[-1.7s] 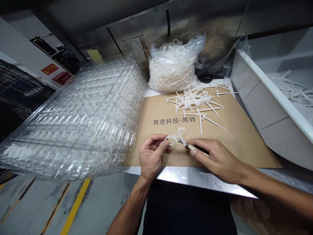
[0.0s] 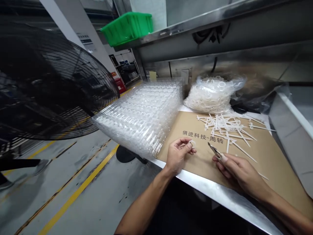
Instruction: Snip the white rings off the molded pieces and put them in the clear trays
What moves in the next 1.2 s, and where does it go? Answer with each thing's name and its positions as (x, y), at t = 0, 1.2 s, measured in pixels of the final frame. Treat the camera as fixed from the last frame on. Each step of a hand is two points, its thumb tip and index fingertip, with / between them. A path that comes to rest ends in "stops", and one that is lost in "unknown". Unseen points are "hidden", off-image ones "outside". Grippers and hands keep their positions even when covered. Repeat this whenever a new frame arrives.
white plastic ring: (192, 144) (193, 150)
left hand: (193, 144)/(191, 141) (192, 149)/(191, 148)
right hand: (220, 156)/(217, 166) (222, 159)/(211, 157)

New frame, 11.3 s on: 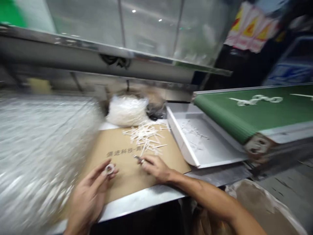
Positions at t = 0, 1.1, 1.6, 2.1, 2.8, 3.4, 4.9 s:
cream-handled cutting pliers: (141, 161) (148, 151) hidden hidden (136, 201) (134, 201) (138, 170)
white molded runner piece: hidden hidden hidden hidden hidden (129, 155) (137, 157)
white plastic ring: (110, 170) outside hidden hidden hidden hidden hidden
left hand: (111, 170)/(110, 161) outside/(47, 230) outside unknown
right hand: (140, 166)/(138, 166) (152, 155)/(144, 153) unknown

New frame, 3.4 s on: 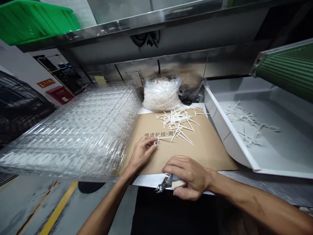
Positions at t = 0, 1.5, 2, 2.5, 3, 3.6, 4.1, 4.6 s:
cream-handled cutting pliers: (168, 183) (171, 154) (171, 154) (171, 153) (171, 153) (173, 148) (174, 149) (173, 144)
white molded runner piece: (163, 138) (170, 141) (171, 143) (172, 144) (173, 143) (194, 141) stops
white plastic ring: (156, 143) (155, 148) (156, 149) (157, 149) (157, 149) (155, 147) (156, 155) (150, 160)
left hand: (156, 144)/(158, 140) (158, 152)/(155, 142) (159, 152)/(157, 142) (160, 153)/(158, 143) (160, 152)/(158, 143) (157, 150)/(156, 142) (157, 157)/(153, 150) (154, 162)/(150, 154)
right hand: (173, 192)/(163, 176) (171, 157)/(170, 162) (171, 157)/(169, 161) (171, 156)/(170, 163) (171, 156)/(172, 164) (173, 150)/(179, 161) (173, 156)/(170, 147) (174, 155)/(174, 138)

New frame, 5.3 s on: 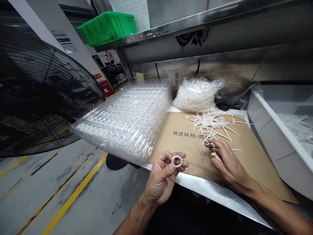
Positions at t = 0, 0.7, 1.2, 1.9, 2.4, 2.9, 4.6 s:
cream-handled cutting pliers: (211, 148) hidden hidden (195, 177) (194, 182) hidden (203, 150)
white plastic ring: (177, 161) (93, 140) hidden hidden hidden hidden hidden
left hand: (177, 163)/(173, 163) (96, 144)/(96, 135) (96, 133)/(101, 126) (202, 156)/(212, 149) (216, 139)/(215, 137) outside (180, 148)/(178, 143)

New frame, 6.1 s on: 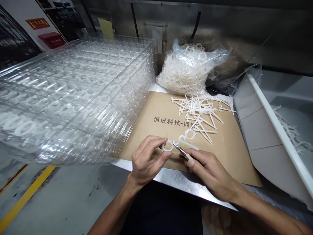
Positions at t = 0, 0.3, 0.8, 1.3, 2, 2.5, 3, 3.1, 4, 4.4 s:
cream-handled cutting pliers: (185, 154) (184, 154) (184, 154) (182, 151) (183, 153) (182, 156) (182, 160) (177, 171) (175, 200) (177, 192)
white molded runner piece: (185, 139) (185, 139) (186, 140) (194, 141) (194, 141) (194, 141) (194, 141) (194, 141) (178, 136) (173, 136)
white plastic ring: (168, 146) (168, 146) (168, 146) (166, 142) (131, 176) hidden hidden hidden hidden hidden
left hand: (170, 151)/(168, 140) (171, 152)/(168, 141) (171, 152)/(169, 141) (167, 148)/(166, 137) (135, 182)/(136, 170) outside unknown
right hand: (186, 159)/(185, 167) (185, 159)/(183, 164) (186, 158)/(190, 170) (184, 155)/(192, 169) (185, 158)/(184, 166) unknown

